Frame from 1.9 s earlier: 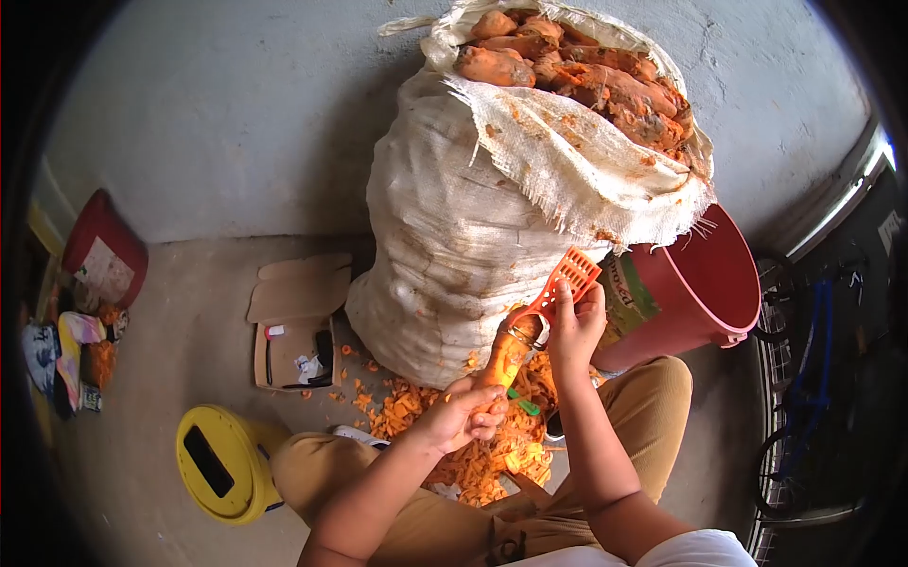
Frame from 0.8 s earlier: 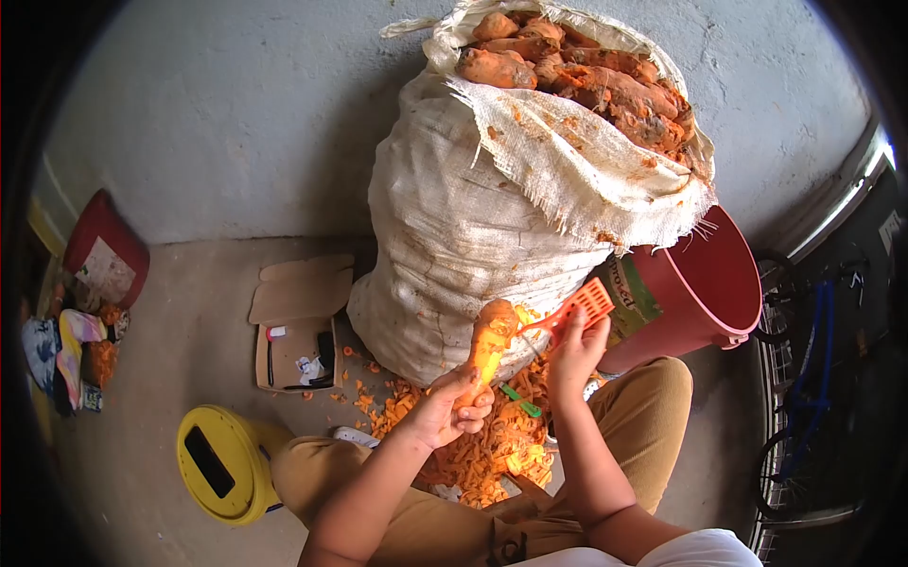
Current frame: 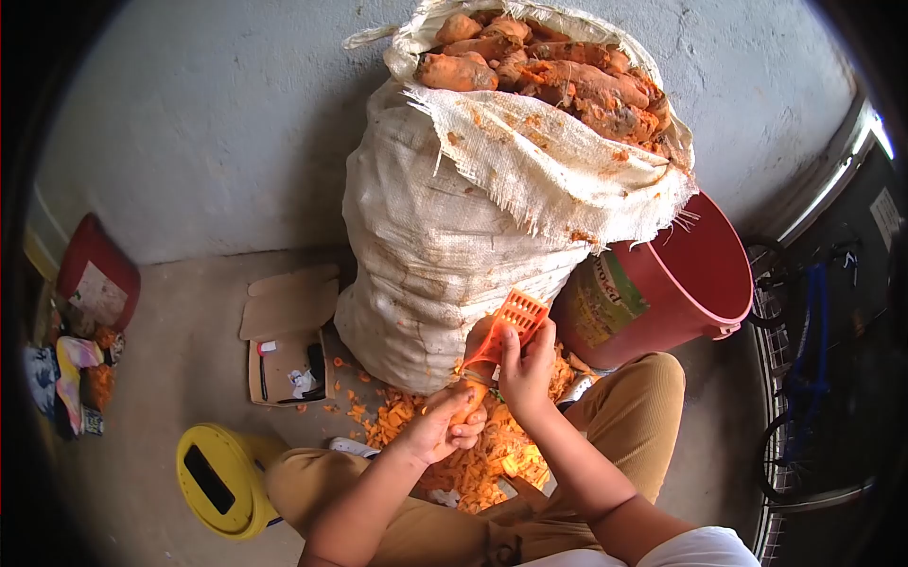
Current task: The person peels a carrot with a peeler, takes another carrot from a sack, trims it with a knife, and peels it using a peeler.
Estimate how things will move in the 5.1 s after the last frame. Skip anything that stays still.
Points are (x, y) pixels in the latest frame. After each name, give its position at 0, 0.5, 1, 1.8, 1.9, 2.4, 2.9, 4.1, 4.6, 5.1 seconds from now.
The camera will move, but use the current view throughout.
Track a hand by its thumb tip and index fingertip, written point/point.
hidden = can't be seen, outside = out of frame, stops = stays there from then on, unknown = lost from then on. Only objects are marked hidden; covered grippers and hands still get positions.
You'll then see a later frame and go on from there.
large carrot: (474, 380) (467, 376) (478, 373) (466, 385) (469, 387) (482, 380) (474, 394) (481, 406) (490, 392) (490, 391)
orange plastic peeler: (506, 329) (509, 319) (533, 302) (496, 320) (501, 320) (532, 319) (498, 319) (493, 345) (522, 320) (520, 319)
left hand: (470, 391)/(474, 397) (461, 391)/(468, 403) (467, 395)/(491, 391) (481, 404)/(479, 408) (484, 410)/(481, 413) (495, 413)/(485, 417) (481, 422)/(472, 423) (493, 426)/(481, 433) (498, 424)/(486, 433) (502, 422)/(487, 433)
right hand: (508, 325)/(522, 314) (514, 319)/(528, 299) (543, 292)/(556, 286) (505, 307)/(514, 307) (510, 307)/(518, 308) (544, 309)/(541, 313) (513, 295)/(511, 301) (505, 330)/(513, 331) (535, 299)/(535, 312) (540, 295)/(529, 308)

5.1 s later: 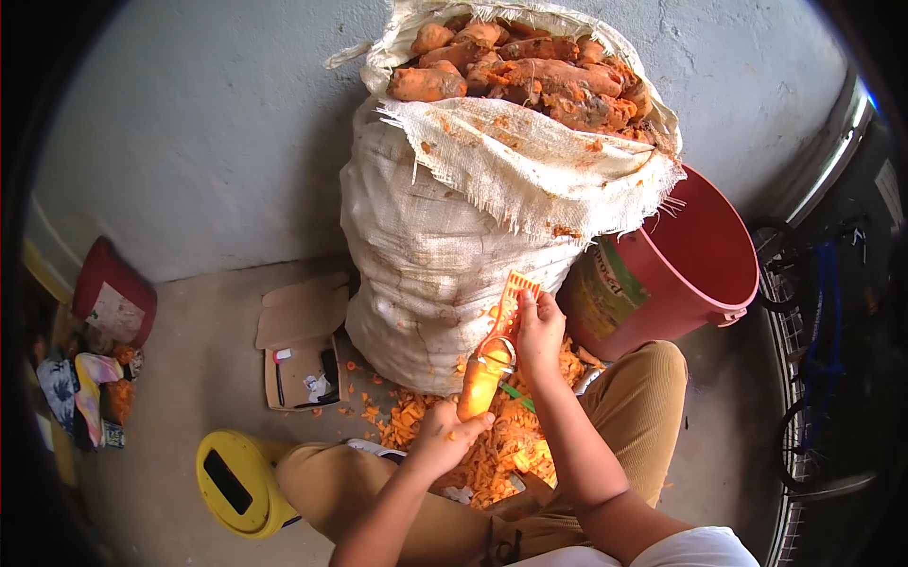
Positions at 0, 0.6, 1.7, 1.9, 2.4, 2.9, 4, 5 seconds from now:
large carrot: (480, 386) (504, 430) (530, 459) (528, 486) (516, 461) (513, 459) (522, 459) (509, 457)
orange plastic peeler: (509, 315) (537, 319) (543, 365) (615, 313) (557, 369) (544, 380) (555, 373) (593, 344)
left hand: (492, 415)/(478, 426) (525, 459)/(512, 464) (540, 471)/(534, 482) (538, 507)/(530, 515) (529, 478)/(512, 475) (527, 474)/(510, 475) (537, 475)/(526, 477) (519, 480)/(500, 479)
right hand: (527, 291)/(518, 304) (570, 300)/(557, 312) (551, 354)/(544, 366) (618, 298)/(607, 310) (562, 366)/(553, 370) (549, 375)/(540, 382) (552, 378)/(551, 370) (588, 349)/(588, 346)

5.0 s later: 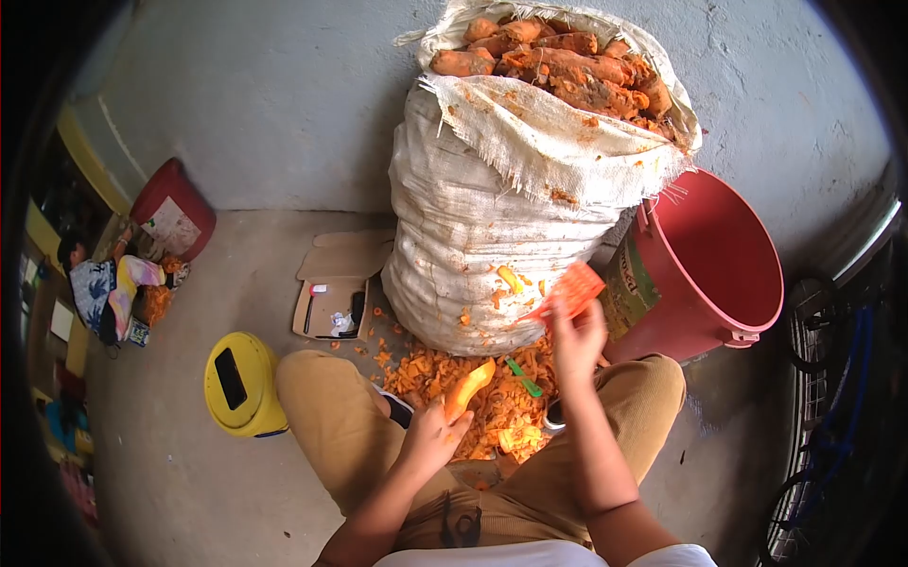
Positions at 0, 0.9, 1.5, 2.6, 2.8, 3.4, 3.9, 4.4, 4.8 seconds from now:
large carrot: (467, 390) (457, 390) (477, 372) (467, 391) (471, 384) (473, 384) (460, 391) (464, 388) (467, 384)
orange plastic peeler: (565, 296) (491, 336) (529, 321) (491, 344) (523, 313) (529, 316) (489, 352) (616, 286) (541, 304)
left hand: (470, 415)/(454, 410) (465, 403)/(445, 391) (472, 396)/(446, 376) (480, 403)/(465, 390) (475, 404)/(460, 396) (466, 413)/(453, 396) (468, 401)/(448, 383) (458, 416)/(439, 397) (469, 407)/(442, 397)
right hand: (558, 298)/(561, 298) (489, 339)/(501, 337) (532, 308)/(524, 315) (491, 343)/(499, 334) (522, 312)/(526, 307) (524, 316)/(534, 319) (488, 352)/(501, 346) (624, 278)/(625, 285) (540, 303)/(550, 295)

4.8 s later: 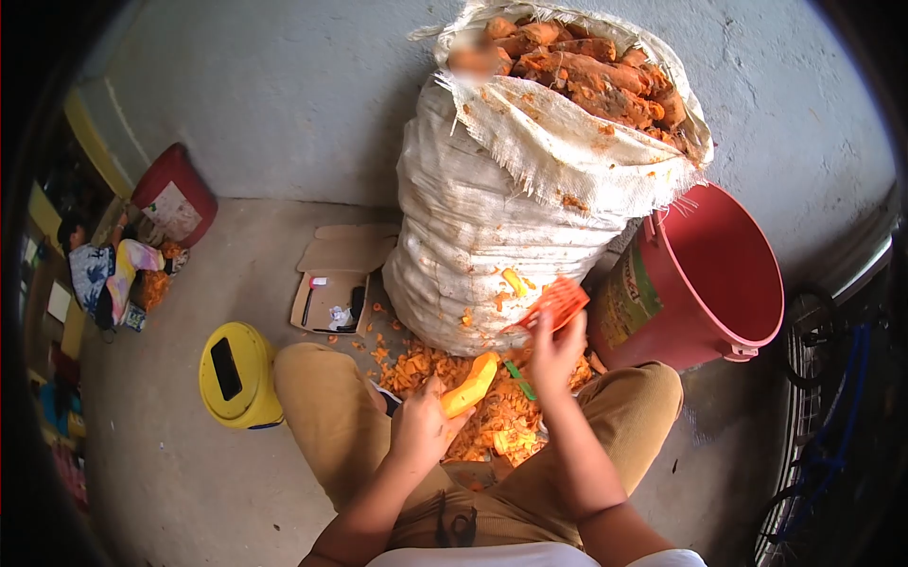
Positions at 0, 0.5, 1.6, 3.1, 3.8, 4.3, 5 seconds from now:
large carrot: (470, 387) (479, 384) (465, 405) (480, 391) (477, 406) (468, 408) (471, 414)
orange plastic peeler: (548, 310) (522, 326) (477, 359) (584, 298) (518, 324) (508, 326) (575, 290)
left hand: (471, 411)/(444, 400) (472, 406)/(458, 376) (423, 355)/(477, 351) (488, 413)/(477, 394) (489, 418)/(492, 410) (475, 415)/(487, 408) (464, 413)/(493, 410)
right hand: (548, 309)/(557, 301) (527, 321)/(521, 329) (473, 360)/(484, 348) (587, 293)/(584, 297) (519, 324)/(526, 322) (507, 326)/(516, 323) (581, 284)/(577, 283)

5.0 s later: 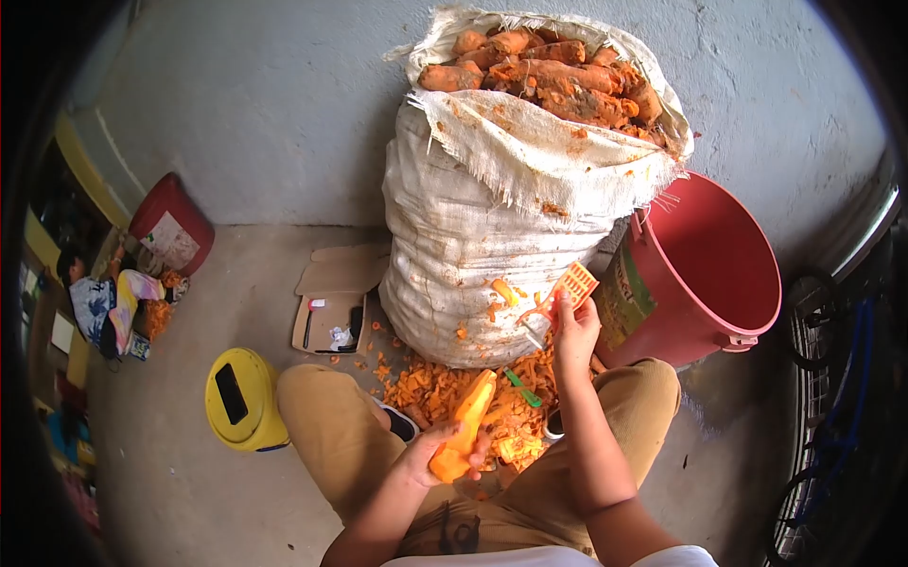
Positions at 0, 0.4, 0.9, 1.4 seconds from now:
large carrot: (464, 425) (460, 411) (464, 407) (456, 424)
orange plastic peeler: (560, 296) (510, 319) (505, 317) (471, 353)
left hand: (457, 424)/(486, 420) (455, 402)/(468, 397) (481, 427)/(475, 406) (471, 433)/(476, 411)
right hand: (566, 290)/(563, 289) (504, 329)/(511, 317) (505, 323)/(511, 316) (472, 357)/(477, 337)

